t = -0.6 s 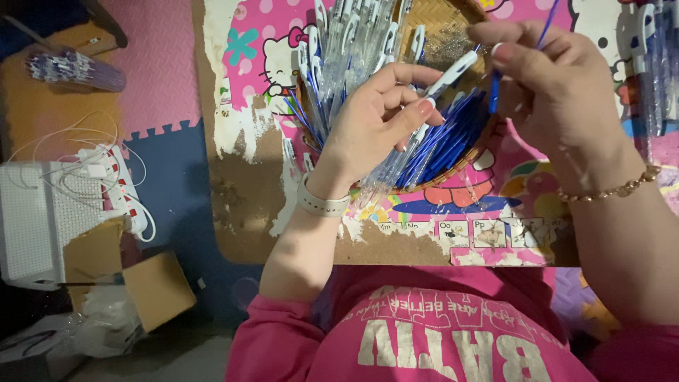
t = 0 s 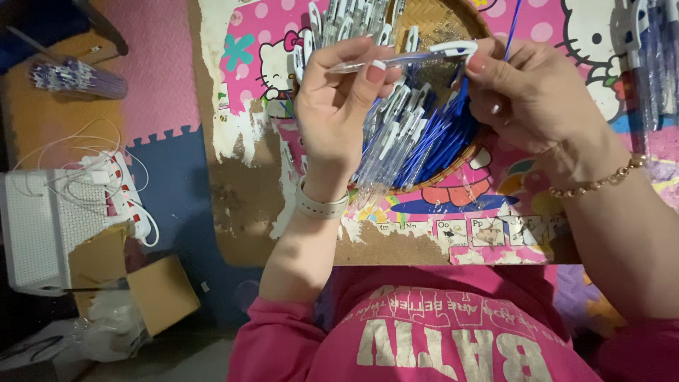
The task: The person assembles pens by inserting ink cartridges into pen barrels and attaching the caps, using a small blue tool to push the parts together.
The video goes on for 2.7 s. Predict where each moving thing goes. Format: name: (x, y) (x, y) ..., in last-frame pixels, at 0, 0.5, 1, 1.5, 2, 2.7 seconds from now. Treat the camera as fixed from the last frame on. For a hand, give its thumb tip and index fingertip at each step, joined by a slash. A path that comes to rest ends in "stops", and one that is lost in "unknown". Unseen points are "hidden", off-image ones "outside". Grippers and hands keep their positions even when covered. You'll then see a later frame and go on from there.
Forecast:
clear pen barrel with white clip: (403, 58) (389, 69) (333, 54) hidden hidden hidden
blue ink cartridge: (416, 56) (402, 69) (441, 45) (448, 35) (438, 52) (438, 124)
blue ink cartridge: (510, 37) (498, 47) (536, 24) (550, 12) (536, 17) (509, 60)
small blue tool: (464, 91) (454, 106) (477, 72) (481, 67) (473, 75) hidden
left hand: (377, 69)/(371, 47) (366, 74)/(367, 32) (285, 63)/(289, 38) (318, 52)/(312, 51) (378, 62)/(370, 42) (403, 63)/(407, 37)
right hand: (472, 62)/(474, 72) (460, 76)/(437, 69) (492, 46)/(503, 62) (503, 31)/(507, 43) (488, 37)/(490, 55) (473, 96)/(473, 103)

